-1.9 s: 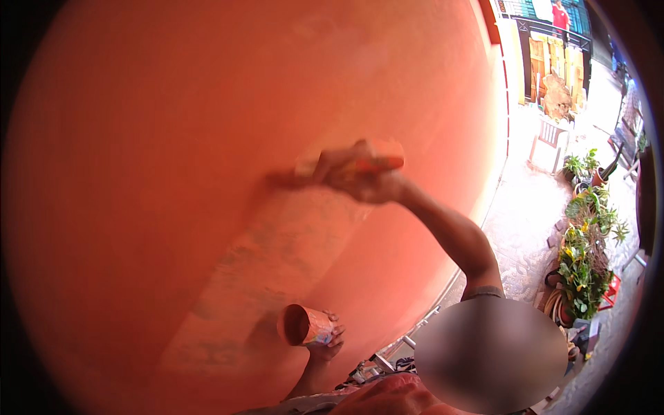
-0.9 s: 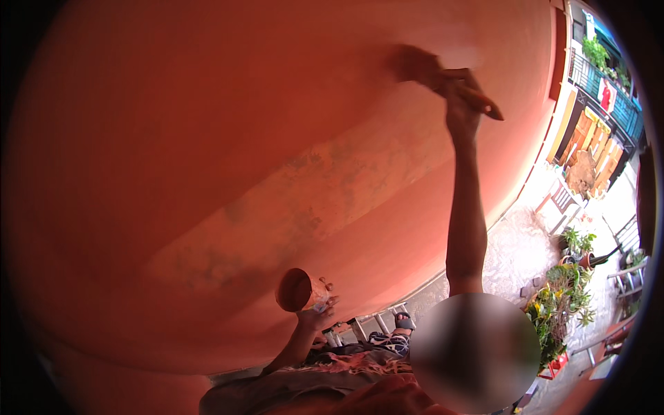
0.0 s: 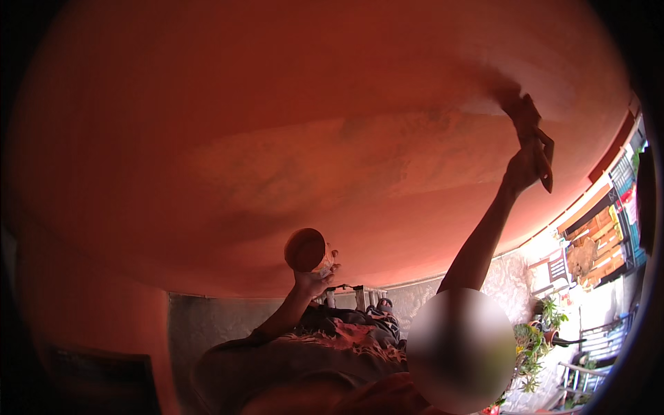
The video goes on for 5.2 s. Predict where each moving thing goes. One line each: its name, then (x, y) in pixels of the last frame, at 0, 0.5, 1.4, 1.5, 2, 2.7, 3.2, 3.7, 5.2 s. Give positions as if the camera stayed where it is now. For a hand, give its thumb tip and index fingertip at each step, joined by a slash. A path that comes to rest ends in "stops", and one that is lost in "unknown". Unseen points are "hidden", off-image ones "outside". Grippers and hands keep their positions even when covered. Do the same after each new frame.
wide paintbrush with orange-stained handle: (531, 135) (189, 198) (130, 193) (126, 190) (384, 98) (268, 92) (347, 107) (506, 115) (471, 168)
small cup of orange paint: (309, 253) (278, 275) (280, 278) (279, 276) (295, 272) (286, 275) (311, 268) (324, 261) (340, 249)
left hand: (298, 254)/(322, 249) (268, 278)/(289, 266) (266, 278)/(284, 264) (266, 278)/(284, 264) (277, 272)/(296, 261) (274, 276)/(293, 263) (298, 267)/(323, 260) (313, 263)/(340, 254) (335, 245)/(357, 246)
right hand: (530, 132)/(528, 127) (200, 200)/(178, 179) (142, 183)/(121, 165) (139, 188)/(122, 169) (363, 87)/(351, 78) (270, 114)/(264, 93) (336, 131)/(339, 111) (506, 125)/(502, 116) (468, 175)/(470, 167)

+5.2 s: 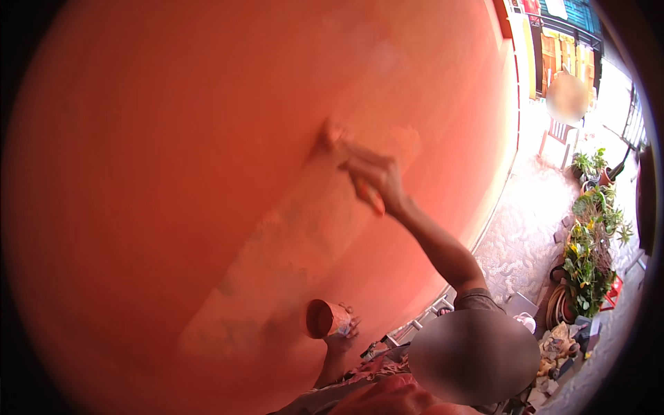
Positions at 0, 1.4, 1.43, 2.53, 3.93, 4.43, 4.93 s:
wide paintbrush with orange-stained handle: (353, 164) (353, 284) (352, 286) (328, 318) (299, 311) (297, 339) (304, 341)
small cup of orange paint: (327, 320) (347, 319) (345, 319) (337, 336) (331, 334) (339, 341) (338, 344)
left hand: (320, 319)/(340, 305) (330, 330)/(353, 309) (330, 331)/(351, 310) (324, 348)/(335, 329) (308, 346)/(319, 328) stops
right hand: (358, 171)/(347, 166) (360, 277)/(360, 270) (357, 279)/(357, 273) (334, 314)/(332, 301) (299, 307)/(296, 299) (294, 348)/(296, 344) (301, 355)/(303, 347)

